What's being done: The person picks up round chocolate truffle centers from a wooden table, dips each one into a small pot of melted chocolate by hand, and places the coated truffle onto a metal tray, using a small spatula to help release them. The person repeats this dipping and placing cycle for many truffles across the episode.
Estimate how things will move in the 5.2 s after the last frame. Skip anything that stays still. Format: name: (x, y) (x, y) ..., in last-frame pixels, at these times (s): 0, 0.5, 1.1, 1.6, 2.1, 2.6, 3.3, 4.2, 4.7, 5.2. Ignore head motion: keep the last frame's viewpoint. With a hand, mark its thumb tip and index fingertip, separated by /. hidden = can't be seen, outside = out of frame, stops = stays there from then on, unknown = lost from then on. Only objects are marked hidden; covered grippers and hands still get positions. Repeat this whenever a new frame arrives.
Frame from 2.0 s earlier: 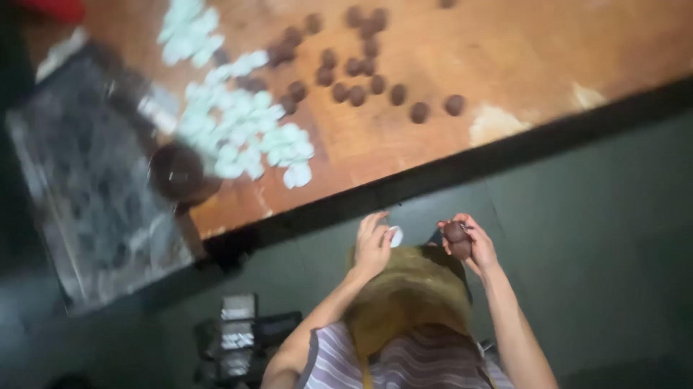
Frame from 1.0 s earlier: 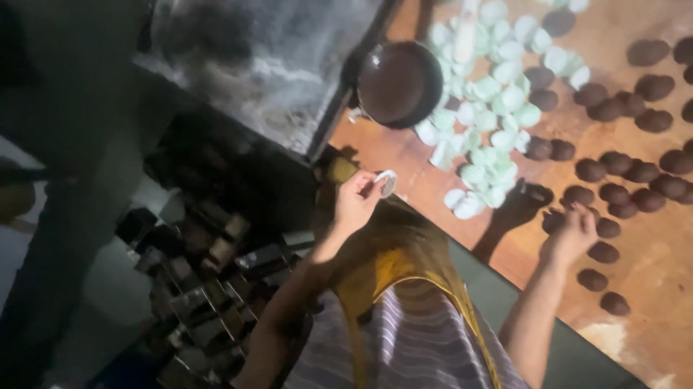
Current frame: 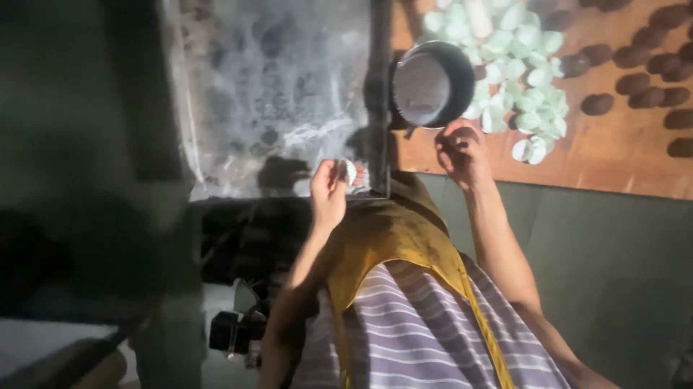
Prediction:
round chocolate truffle: (459, 140) (506, 139) (472, 116) (444, 110) (404, 125) (409, 137) (406, 161) (463, 142) (472, 120) (464, 110)
small pale paper cup: (346, 172) (392, 161) (370, 165) (329, 164) (329, 176) (178, 210) (169, 167) (208, 154) (244, 152) (280, 149)
left hand: (345, 168)/(350, 169) (394, 159)/(394, 157) (366, 163)/(359, 162) (326, 171)/(332, 170) (326, 179)/(328, 170) (185, 205)/(170, 203) (175, 169)/(162, 158) (214, 156)/(205, 149) unknown
right hand: (457, 141)/(450, 133) (523, 127)/(484, 149) (467, 132)/(476, 111) (453, 128)/(456, 102) (421, 131)/(404, 114) (418, 138)/(405, 123) (410, 162)/(406, 144) (467, 150)/(461, 128) (478, 126)/(475, 104) (477, 112)/(461, 99)

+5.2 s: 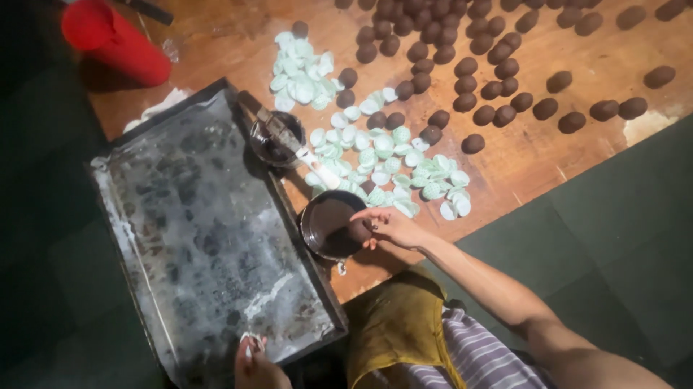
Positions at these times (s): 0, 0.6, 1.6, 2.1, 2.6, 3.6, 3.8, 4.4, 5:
round chocolate truffle: (360, 229) (345, 219) (330, 223) (337, 231) (301, 273) (200, 386) outside outside outside
small pale paper cup: (251, 344) (241, 350) (290, 311) (304, 282) (302, 281) (201, 388) outside outside outside
left hand: (252, 339)/(248, 335) (246, 348)/(236, 344) (291, 314)/(284, 306) (305, 284)/(295, 273) (312, 289)/(291, 277) outside outside outside (327, 345)/(325, 326)
right hand: (367, 226)/(353, 222) (359, 228)/(346, 210) (342, 229)/(327, 216) (350, 235)/(335, 216) (314, 285)/(309, 262) (211, 383)/(192, 378) (207, 385)/(189, 383) (207, 378)/(190, 373) (340, 296)/(347, 287)

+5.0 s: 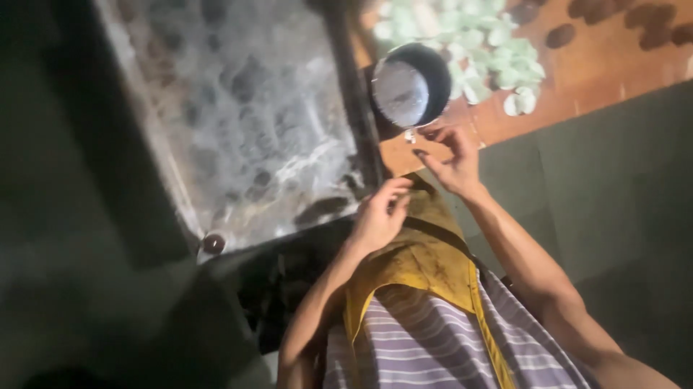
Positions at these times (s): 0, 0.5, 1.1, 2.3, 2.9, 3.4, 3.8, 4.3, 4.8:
round chocolate truffle: (524, 12) (524, 12) (523, 15) (408, 98) (439, 93) (394, 138) (333, 195) (242, 236) (225, 247)
small pale paper cup: hidden hidden (508, 88) (336, 200) (404, 137) (386, 150) (335, 204) (243, 241) (227, 249)
left hand: (402, 197)/(404, 179) (476, 98)/(484, 80) (517, 83)/(515, 78) (337, 200)/(337, 187) (408, 138)/(398, 125) (397, 158)/(374, 141) (348, 207)/(306, 208) (306, 286)/(270, 294) (306, 258)/(286, 254)
right hand: (421, 153)/(436, 141) (574, 84)/(589, 76) (545, 18)/outside (410, 108)/(394, 93) (452, 100)/(449, 74) (411, 147)/(412, 122) (347, 208)/(335, 189) (248, 245)/(232, 238) (272, 213)/(249, 198)

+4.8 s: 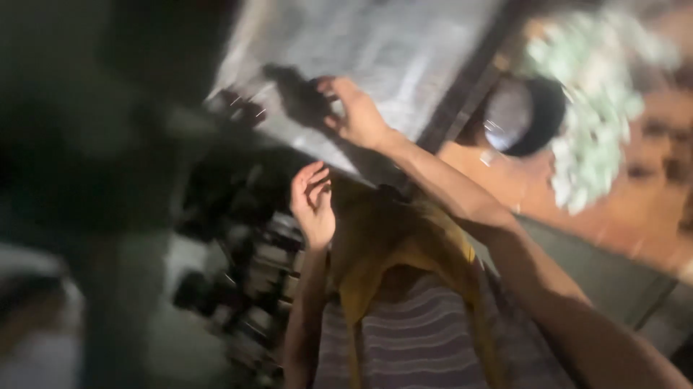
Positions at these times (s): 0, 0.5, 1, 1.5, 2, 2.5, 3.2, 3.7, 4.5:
round chocolate truffle: (659, 132) (659, 132) (664, 137) (606, 150) (497, 116) (543, 139) (488, 142) (344, 150) (273, 128)
small pale paper cup: hidden hidden hidden (473, 152) (424, 167) (481, 151) (466, 145) (346, 156) (273, 132)
left hand: (328, 185)/(314, 167) (549, 181)/(568, 167) (580, 165)/(597, 158) (484, 155)/(491, 151) (427, 169)/(432, 160) (485, 156)/(487, 144) (474, 161)/(470, 132) (359, 175)/(324, 148) (373, 195)/(367, 174)
right hand: (330, 122)/(325, 90) (648, 201)/(678, 201) (659, 144)/(688, 133) (615, 166)/(617, 139) (506, 133)/(496, 117) (551, 153)/(561, 133) (494, 158)/(518, 141) (351, 162)/(351, 141) (379, 143)/(383, 127)

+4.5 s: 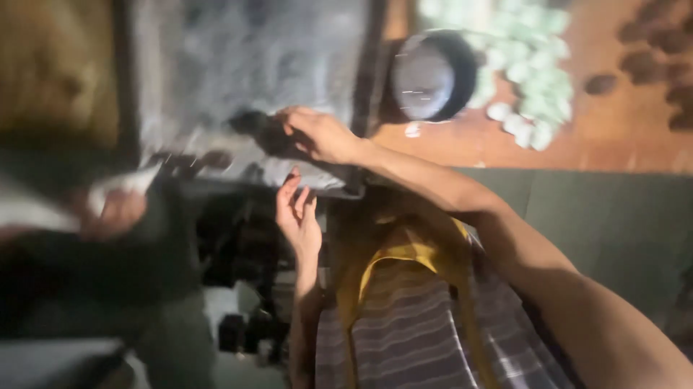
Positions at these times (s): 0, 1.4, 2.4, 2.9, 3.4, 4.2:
round chocolate truffle: hidden (551, 71) (445, 85) (463, 91) (377, 137) (246, 164)
small pale paper cup: hidden (413, 149) (389, 140) (429, 109) (369, 146) (247, 169)
left hand: (316, 194)/(302, 177) (423, 145)/(421, 131) (394, 140)/(390, 131) (434, 117)/(427, 95) (376, 162)/(355, 135) (287, 248)/(250, 244)
right hand: (303, 144)/(294, 128) (580, 85)/(568, 45) (454, 101)/(448, 79) (481, 102)/(481, 76) (385, 158)/(390, 131) (251, 175)/(235, 159)

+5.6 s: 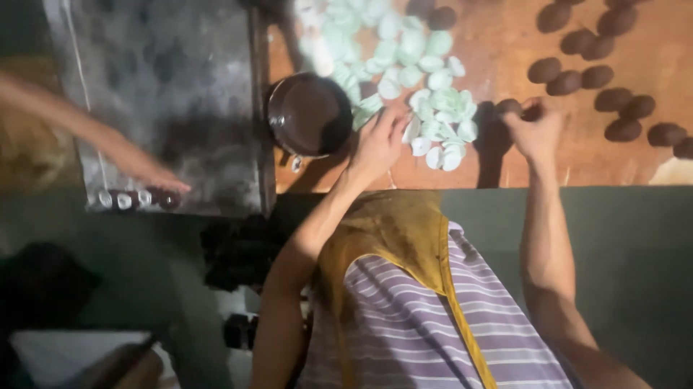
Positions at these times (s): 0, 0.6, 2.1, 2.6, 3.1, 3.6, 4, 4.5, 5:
round chocolate truffle: (509, 110) (316, 120) (296, 149) (216, 188) (192, 194) (180, 201) stops
round chocolate truffle: (545, 70) (545, 70) (545, 70) (545, 70) (545, 70) (545, 70) (547, 67) (394, 112) (303, 121)
small pale paper cup: hidden (268, 194) (293, 158) (218, 192) (192, 198) (181, 205) stops
small pale paper cup: hidden hidden hidden hidden hidden hidden hidden (324, 160) (249, 212)
left hand: (402, 119)/(398, 116) (255, 203)/(259, 199) (291, 173)/(269, 149) (226, 221)/(195, 214) (200, 251)/(194, 243) (373, 158)/(374, 139) (412, 103)/(415, 92) (322, 176)/(313, 165) (247, 212)/(248, 206)
right hand: (507, 114)/(520, 107) (318, 140)/(308, 113) (288, 170)/(289, 147) (208, 200)/(193, 186) (193, 207)/(170, 195) (440, 105)/(443, 89) (536, 83)/(545, 64) (409, 130)/(401, 98) (311, 133)/(293, 118)

